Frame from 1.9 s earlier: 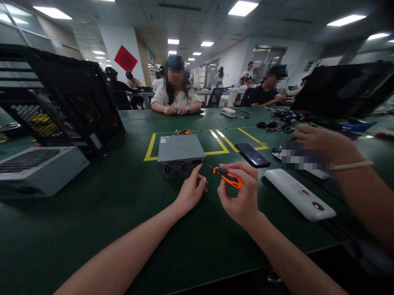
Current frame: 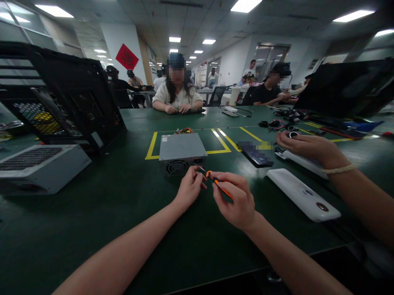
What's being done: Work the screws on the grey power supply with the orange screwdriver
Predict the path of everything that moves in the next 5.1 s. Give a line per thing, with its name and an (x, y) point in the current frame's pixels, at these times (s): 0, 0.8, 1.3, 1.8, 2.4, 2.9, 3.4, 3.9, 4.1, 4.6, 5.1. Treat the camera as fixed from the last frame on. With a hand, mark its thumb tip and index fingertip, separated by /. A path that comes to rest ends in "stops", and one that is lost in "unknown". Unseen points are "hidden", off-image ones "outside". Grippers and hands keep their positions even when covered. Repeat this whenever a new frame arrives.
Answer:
orange and black screwdriver: (216, 181) (209, 180) (209, 179) (209, 176) (207, 174) (207, 175) (208, 179) (208, 177) (208, 177) (209, 178) (210, 181)
right hand: (218, 188)/(218, 185) (209, 189)/(204, 187) (209, 187)/(204, 186) (210, 187)/(206, 184) (210, 188)/(207, 183) (211, 188)/(209, 182) (211, 188)/(208, 181) (213, 187)/(209, 181) (211, 188)/(208, 182) (211, 187)/(212, 178) (211, 192)/(211, 183)

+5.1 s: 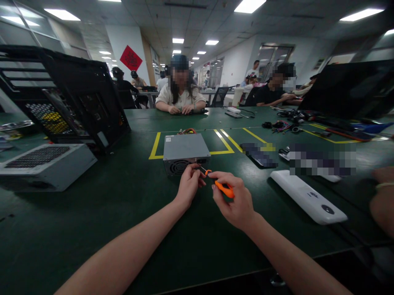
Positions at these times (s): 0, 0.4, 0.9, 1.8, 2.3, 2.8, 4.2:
orange and black screwdriver: (214, 181) (213, 186) (213, 190) (217, 180) (215, 184) (216, 189) (217, 187)
right hand: (215, 191)/(216, 183) (211, 197)/(211, 192) (208, 200)/(210, 197) (216, 189)/(218, 178) (215, 190)/(216, 181) (213, 194)/(210, 192) (215, 191)/(211, 190)

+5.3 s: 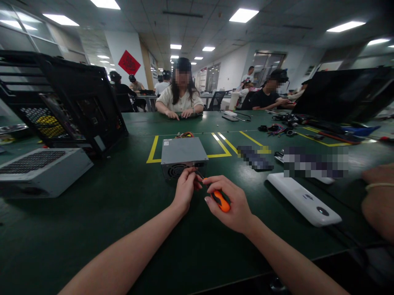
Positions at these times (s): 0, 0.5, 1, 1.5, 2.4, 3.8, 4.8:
orange and black screwdriver: (213, 192) (214, 191) (218, 181) (220, 181) (230, 178) (233, 178) (213, 169)
left hand: (196, 174)/(198, 170) (196, 173)/(198, 169) (195, 173)/(197, 169) (195, 173)/(198, 170) (196, 173)/(198, 170) (204, 174)/(208, 167) (186, 183)/(189, 178)
right hand: (209, 200)/(209, 195) (210, 200)/(209, 197) (218, 188)/(224, 177) (220, 187)/(222, 177) (230, 183)/(231, 181) (231, 183)/(238, 172) (200, 144)/(198, 144)

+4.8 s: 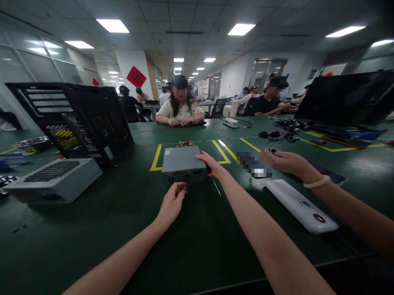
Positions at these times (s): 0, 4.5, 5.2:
orange and black screwdriver: (211, 176) (186, 215) (220, 184)
grey power supply with coloured wires: (184, 166) (143, 201) (189, 166)
left hand: (185, 190)/(187, 185) (119, 206)/(120, 215) (172, 166)/(171, 167)
right hand: (198, 153)/(196, 153) (168, 210)/(173, 185) (206, 162)/(205, 161)

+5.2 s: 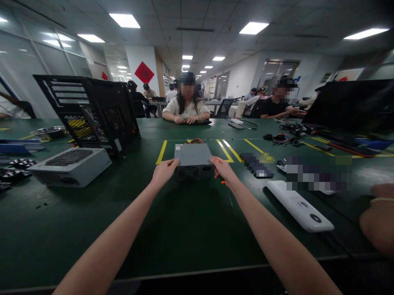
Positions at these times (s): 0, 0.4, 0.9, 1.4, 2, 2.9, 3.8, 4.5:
orange and black screwdriver: (223, 180) (226, 176) (226, 200) (216, 212) (220, 216) (211, 223) (212, 227) (211, 232)
left hand: (178, 160)/(177, 161) (166, 161)/(167, 161) (188, 198)/(193, 186) (194, 199)/(194, 195) (193, 203)/(199, 193) (190, 205)/(202, 197) (187, 190)/(188, 183) (189, 191)/(191, 185)
right hand: (210, 159)/(210, 158) (223, 156)/(222, 157) (234, 187)/(231, 185) (218, 208)/(224, 204) (222, 214)/(236, 212) (206, 222)/(212, 220) (210, 237)/(217, 232) (211, 244)/(213, 242)

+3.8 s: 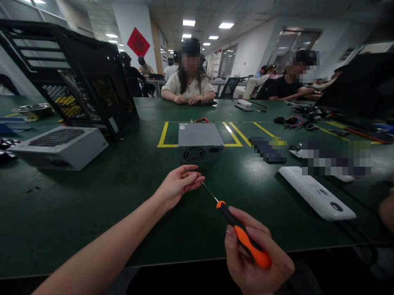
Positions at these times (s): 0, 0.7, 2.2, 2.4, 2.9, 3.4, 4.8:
orange and black screwdriver: (231, 220) (231, 226) (204, 205) (206, 205) (226, 193) (233, 184) (235, 179)
left hand: (196, 176)/(197, 168) (199, 176)/(199, 171) (187, 162)/(191, 165) (189, 163)/(192, 167) (190, 167)/(196, 165) (189, 166)/(198, 169) (203, 159)/(209, 148)
right hand: (228, 230)/(242, 228) (229, 238)/(237, 241) (206, 206)/(206, 198) (207, 202)/(205, 199) (225, 187)/(223, 187) (232, 177)/(232, 178) (236, 178)/(237, 171)

